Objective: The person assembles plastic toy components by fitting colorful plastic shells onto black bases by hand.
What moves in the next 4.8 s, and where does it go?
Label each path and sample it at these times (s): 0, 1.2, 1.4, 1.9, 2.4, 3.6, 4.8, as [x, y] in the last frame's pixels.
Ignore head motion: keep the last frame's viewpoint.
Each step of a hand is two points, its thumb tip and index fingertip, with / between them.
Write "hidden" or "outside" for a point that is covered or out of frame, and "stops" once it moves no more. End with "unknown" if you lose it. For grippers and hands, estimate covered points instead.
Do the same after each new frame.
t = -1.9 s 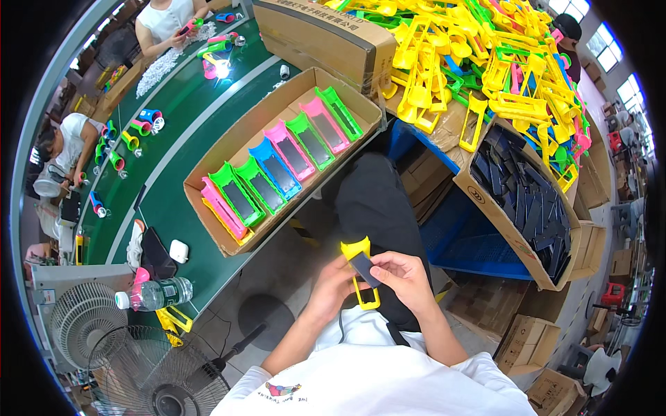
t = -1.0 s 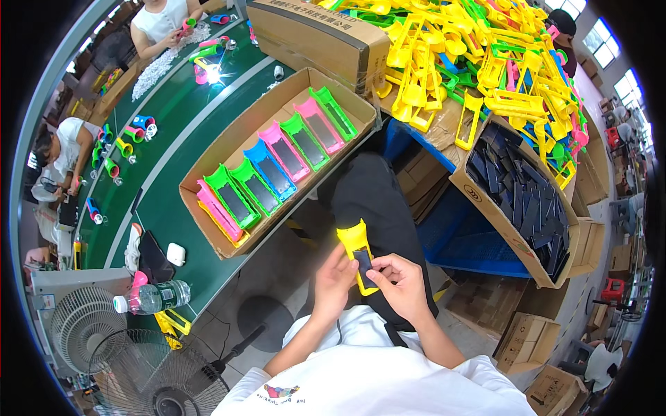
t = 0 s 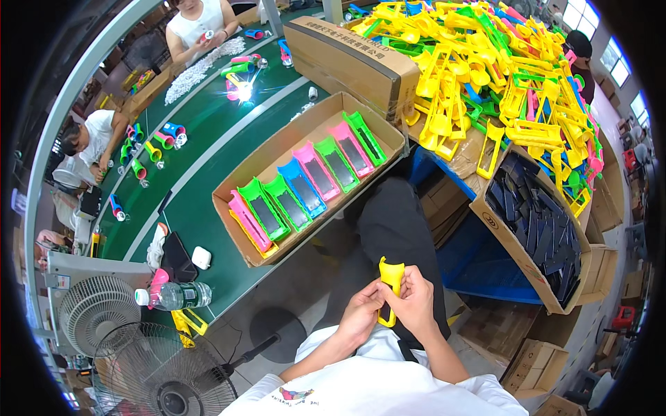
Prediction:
yellow plastic shell: [390, 288] [352, 289] [342, 277] [279, 188] [285, 195] stops
black rectangular panel: hidden [353, 298] [343, 286] [284, 197] [290, 199] stops
yellow plastic shell: hidden hidden hidden hidden hidden [453, 121] [397, 262]
black rectangular panel: hidden hidden hidden hidden hidden [505, 172] [444, 248]
left hand: [385, 294]/[388, 277] [362, 308]/[359, 291] [350, 298]/[344, 285] [297, 203]/[277, 188] [420, 174]/[418, 158] [463, 146]/[465, 130] [400, 301]/[406, 268]
right hand: [379, 288]/[394, 279] [355, 321]/[372, 312] [350, 317]/[362, 302] [362, 315]/[365, 308] [527, 194]/[530, 187] [509, 181]/[510, 172] [456, 255]/[463, 243]

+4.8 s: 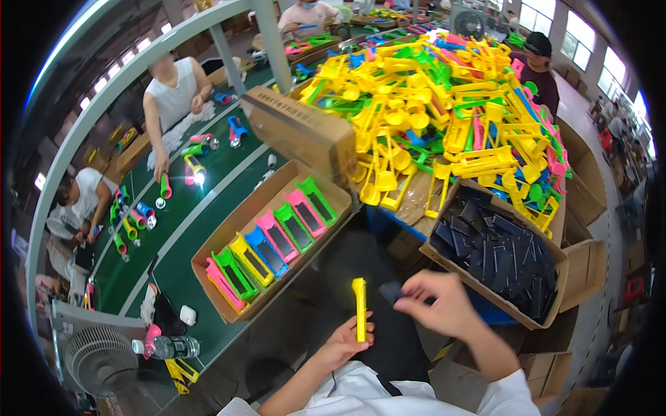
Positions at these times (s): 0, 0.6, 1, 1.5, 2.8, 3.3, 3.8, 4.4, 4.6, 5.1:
yellow plastic shell: [360, 309] [336, 321] [331, 323] [330, 327] [345, 329] [325, 328] [279, 286] [265, 247] stops
black rectangular panel: [392, 293] [342, 329] [337, 333] [334, 334] [345, 343] [326, 336] [284, 291] [274, 261] [271, 252] [271, 252]
left hand: [365, 343]/[371, 312] [343, 345]/[340, 335] [329, 335]/[332, 319] [333, 338]/[330, 317] [340, 337]/[338, 325] [334, 342]/[329, 328] [292, 294]/[278, 280] [298, 235]/[289, 223] [368, 196]/[366, 182] [410, 145]/[400, 131]
right hand: [405, 298]/[410, 286] [341, 336]/[344, 330] [341, 336]/[342, 331] [337, 340]/[343, 337] [341, 333]/[351, 322] [331, 357]/[345, 350] [331, 347]/[334, 333] [397, 351]/[398, 331] [466, 256]/[469, 237] [452, 220]/[460, 206]

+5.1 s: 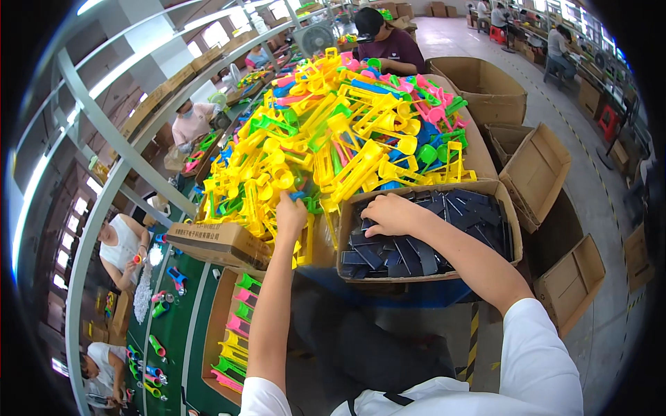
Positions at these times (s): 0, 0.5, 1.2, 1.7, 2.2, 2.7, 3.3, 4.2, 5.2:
blue plastic shell: [298, 196] [308, 184] [303, 268] [318, 334] [321, 345] [321, 347] [329, 357] [330, 360] [259, 340]
black rectangular panel: hidden hidden [355, 196] [336, 334] [344, 347] [342, 347] [351, 357] hidden hidden
left hand: [303, 197]/[291, 191] [297, 175]/[301, 177] [316, 280]/[326, 279] [329, 346]/[332, 338] [336, 355]/[332, 345] [337, 356]/[327, 342] [345, 362]/[338, 346] [345, 364]/[338, 356] [324, 372]/[318, 363]
right hand: [368, 236]/[371, 219] [361, 200]/[364, 198] [364, 205]/[359, 199] [336, 341]/[339, 339] [344, 355]/[345, 352] [342, 356]/[342, 351] [341, 357]/[340, 342] [339, 357]/[340, 344] [285, 358]/[294, 348]

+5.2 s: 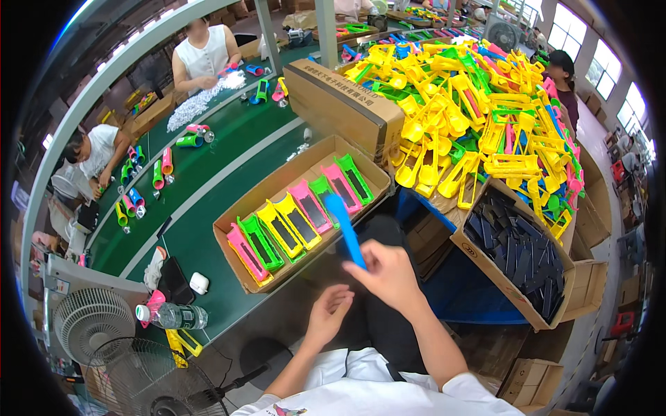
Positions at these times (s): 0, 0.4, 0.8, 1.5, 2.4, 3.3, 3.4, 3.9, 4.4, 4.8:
blue plastic shell: [346, 231] [309, 201] stops
blue plastic shell: hidden hidden hidden hidden hidden [472, 115] [459, 159] [370, 327] [368, 309] [372, 320]
black rectangular panel: hidden hidden hidden hidden hidden [514, 173] [515, 177] [457, 250] [378, 322] [377, 334]
left hand: [351, 301]/[348, 288] [358, 323]/[359, 312] [364, 319]/[376, 286] [462, 141]/[463, 134] [460, 133]/[455, 128] [469, 122]/[461, 114] [452, 166]/[446, 154] [366, 321]/[373, 310] [366, 318]/[372, 304] [371, 330]/[378, 312]
right hand: [347, 267]/[363, 262] [312, 243]/[321, 226] [483, 234]/[489, 223] [486, 216]/[492, 211] [504, 198]/[506, 192] [523, 186]/[517, 179] [524, 187]/[517, 181] [519, 228]/[515, 225] [380, 328]/[382, 325] [378, 344]/[381, 339]

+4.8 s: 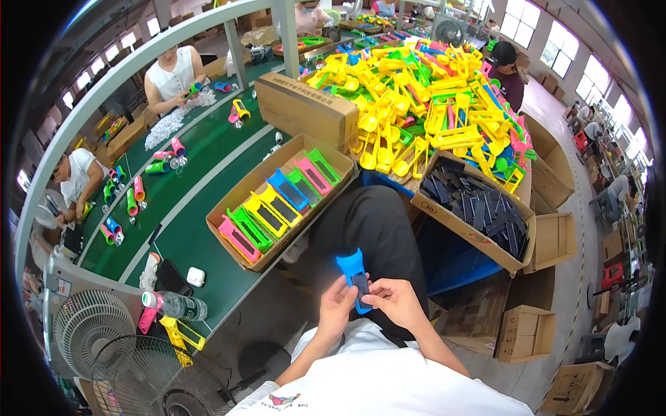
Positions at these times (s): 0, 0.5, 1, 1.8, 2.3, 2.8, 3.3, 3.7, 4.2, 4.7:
blue plastic shell: [355, 279] [358, 273] [354, 251] [362, 237] [346, 233] [337, 232] [323, 194] [300, 180] [311, 168] [311, 168]
black rectangular panel: [362, 290] [360, 286] [356, 267] [350, 253] [346, 244] [337, 245] [325, 222] [316, 206] [307, 188] [307, 188]
left hand: [356, 287]/[359, 272] [355, 281]/[356, 267] [350, 260]/[353, 251] [364, 253]/[357, 243] [353, 252]/[348, 242] [346, 256]/[336, 241] [327, 230]/[315, 215] [325, 246]/[325, 240] [337, 215]/[337, 211] [391, 176]/[390, 172]
right hand: [365, 298]/[366, 295] [363, 284]/[368, 264] [357, 253]/[356, 242] [362, 239]/[366, 234] [353, 266]/[357, 263] [342, 266]/[351, 262] [327, 227]/[338, 223] [299, 200]/[306, 197] [438, 195]/[441, 197] [471, 193]/[475, 183]

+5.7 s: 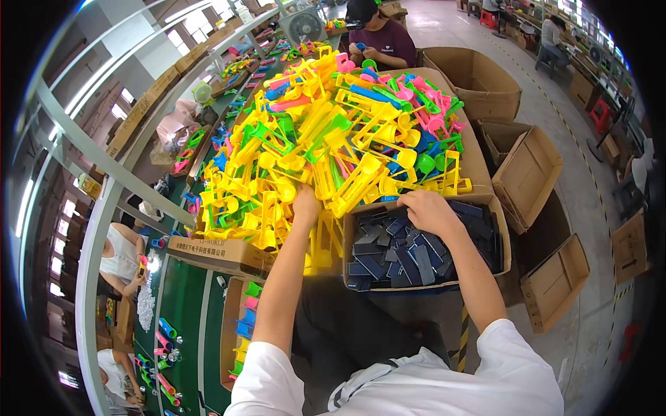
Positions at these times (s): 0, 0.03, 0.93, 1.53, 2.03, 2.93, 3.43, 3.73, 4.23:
pink plastic shell: hidden hidden hidden [298, 192] [283, 244] [336, 365] [325, 359] [326, 358] [338, 360]
black rectangular panel: hidden hidden hidden [395, 219] [392, 217] [341, 365] [334, 363] [334, 365] [340, 368]
left hand: [312, 198]/[308, 190] [310, 197]/[306, 189] [303, 193]/[300, 193] [301, 194]/[295, 191] [267, 250]/[272, 247] [324, 363]/[335, 351] [323, 360]/[324, 347] [324, 359]/[324, 346] [332, 360]/[338, 348]
right hand: [412, 210]/[404, 206] [411, 210]/[403, 206] [401, 209]/[399, 209] [402, 209]/[401, 210] [398, 214]/[397, 211] [337, 362]/[340, 360] [332, 362]/[336, 359] [331, 358]/[331, 347] [329, 363]/[329, 348]

